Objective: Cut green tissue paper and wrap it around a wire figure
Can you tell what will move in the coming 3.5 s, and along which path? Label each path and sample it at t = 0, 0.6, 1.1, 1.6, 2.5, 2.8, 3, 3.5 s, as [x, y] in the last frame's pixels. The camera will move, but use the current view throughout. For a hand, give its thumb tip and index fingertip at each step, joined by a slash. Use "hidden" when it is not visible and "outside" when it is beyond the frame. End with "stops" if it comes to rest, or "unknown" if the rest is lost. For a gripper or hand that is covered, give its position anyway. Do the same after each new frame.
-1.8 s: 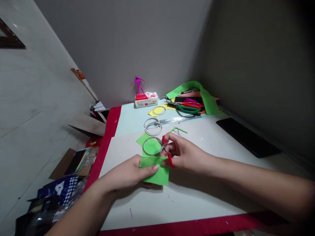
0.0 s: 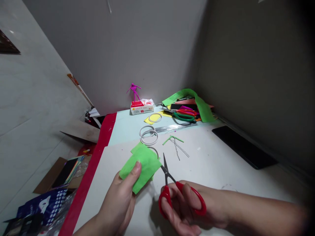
red-handled scissors: [175, 189] [175, 191] [175, 193] [178, 196] [180, 196] stops
green tissue paper square: [141, 168] [141, 168] [142, 169] [142, 171] [145, 174] stops
left hand: [142, 160]/[146, 156] [142, 160]/[143, 163] [142, 163]/[141, 166] [142, 165]/[142, 170] [142, 170]/[144, 173] [144, 171]/[145, 176] stops
right hand: [193, 182]/[171, 221] [190, 182]/[179, 223] [185, 189]/[184, 226] [195, 189]/[185, 234] [212, 194]/[188, 235] [206, 187]/[182, 234] [207, 192]/[184, 234] [199, 192]/[194, 232]

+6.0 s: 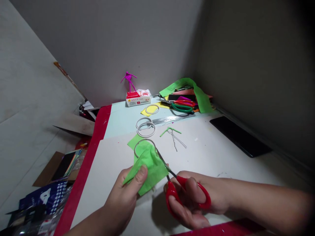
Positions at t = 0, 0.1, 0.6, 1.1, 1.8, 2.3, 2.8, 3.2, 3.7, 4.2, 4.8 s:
red-handled scissors: [178, 184] [179, 185] [179, 179] [180, 181] [179, 179] [179, 179] [193, 148] [200, 130] [201, 128] [204, 128] [204, 128]
green tissue paper square: [148, 170] [148, 171] [148, 170] [150, 172] [151, 171] [150, 171] [155, 176] [160, 180] [156, 176] [152, 173] [146, 165]
left hand: [146, 163]/[149, 154] [146, 163]/[152, 153] [144, 164]/[151, 158] [148, 166]/[154, 154] [146, 169]/[152, 163] [147, 169]/[151, 161] unknown
right hand: [197, 173]/[188, 220] [195, 176]/[188, 220] [192, 162]/[189, 218] [199, 172]/[186, 218] [196, 180]/[192, 210] [193, 181]/[196, 208] [201, 156]/[195, 173] [201, 136]/[207, 137] [206, 135]/[212, 131] [208, 129]/[205, 128] outside

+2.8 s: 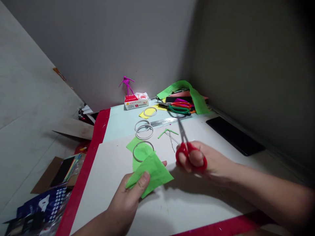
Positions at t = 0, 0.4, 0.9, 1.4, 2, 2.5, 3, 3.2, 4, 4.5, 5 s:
red-handled scissors: [187, 147] [196, 131] [198, 128] [199, 128] stops
green tissue paper square: [153, 176] [158, 180] [154, 176] [150, 173] [144, 166] [156, 178] [166, 166] [165, 163] [175, 164] [169, 180] [167, 182]
green tissue paper piece: hidden hidden hidden hidden hidden hidden [154, 175] [152, 164] stops
right hand: [192, 154]/[190, 171] [197, 136]/[203, 137] [202, 136]/[208, 131] [203, 129]/[201, 128] outside [157, 169]/[158, 149] [171, 159]/[166, 153] [174, 156]/[166, 152] [179, 156]/[173, 146] [177, 168]/[166, 163] [171, 176]/[162, 178]

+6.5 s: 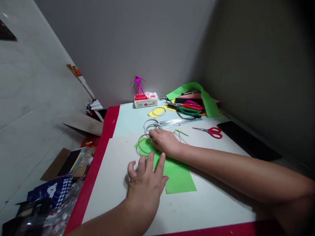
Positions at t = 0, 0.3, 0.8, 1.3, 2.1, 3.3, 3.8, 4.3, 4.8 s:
green tissue paper piece: [169, 163] [169, 163] [169, 163] [169, 163] [169, 163] [168, 160] [162, 142] [154, 149] [154, 149]
large white tape ring: [148, 144] [148, 140] [179, 165] [189, 174] stops
smaller white tape ring: [154, 129] [154, 129] [154, 129] [153, 132] [145, 144] stops
left hand: [165, 172]/[164, 156] [165, 172]/[165, 161] [165, 174]/[165, 162] [165, 174]/[165, 162] [165, 174]/[165, 162] [165, 174]/[165, 162] [164, 173]/[162, 153] [163, 173]/[151, 153] [162, 172]/[152, 154]
right hand: [156, 140]/[152, 138] [156, 136]/[152, 134] [188, 153]/[184, 153] [160, 135]/[158, 136] [174, 149]/[173, 151] [179, 154]/[174, 154] [168, 138]/[166, 138] [156, 142]/[151, 141] [157, 140]/[154, 144]

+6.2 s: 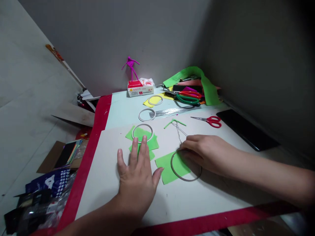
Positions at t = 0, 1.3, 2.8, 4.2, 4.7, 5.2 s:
red-handled scissors: [210, 121] [213, 127] hidden hidden hidden [190, 179]
green tissue paper square: [172, 167] [172, 167] [166, 166] [173, 183] stops
large white tape ring: [186, 165] [156, 157] [144, 151] [146, 156] [146, 165] [159, 140]
left hand: [161, 165]/[150, 145] [149, 154]/[155, 150] [155, 163]/[162, 158] [157, 169]/[160, 175] [163, 175]/[173, 163] [137, 148]/[137, 133]
right hand: [186, 151]/[184, 153] [209, 125]/[206, 128] [181, 175]/[172, 172] [167, 166]/[159, 152] [170, 173]/[167, 174] [175, 142]/[175, 137]

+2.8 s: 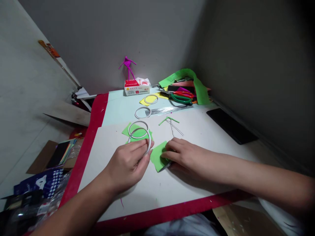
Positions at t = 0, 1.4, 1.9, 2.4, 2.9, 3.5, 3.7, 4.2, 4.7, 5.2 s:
red-handled scissors: hidden hidden hidden [179, 164] [179, 164] [176, 164] [178, 163] [184, 172] [171, 162] [173, 168]
green tissue paper square: [159, 157] [165, 169] [165, 169] [165, 169] [165, 169] [165, 160] stops
large white tape ring: [139, 142] [141, 146] [141, 154] [154, 131] [138, 134] [143, 151] [143, 151] [143, 153] [144, 153] [144, 147]
left hand: [149, 152]/[156, 148] [151, 158]/[154, 164] [157, 163]/[165, 152] [133, 137]/[133, 125] [144, 141]/[144, 151] [154, 162]/[156, 169] [154, 161]/[156, 167] [156, 163]/[159, 168] [156, 165]/[156, 173] [155, 160]/[154, 169]
right hand: [172, 163]/[165, 161] [159, 153]/[153, 140] [162, 159]/[159, 159] [167, 133]/[167, 129] [180, 166]/[165, 148] [171, 154]/[163, 148] [174, 153]/[166, 146] [192, 173]/[182, 171] [174, 164]/[168, 160] [173, 163]/[166, 151]

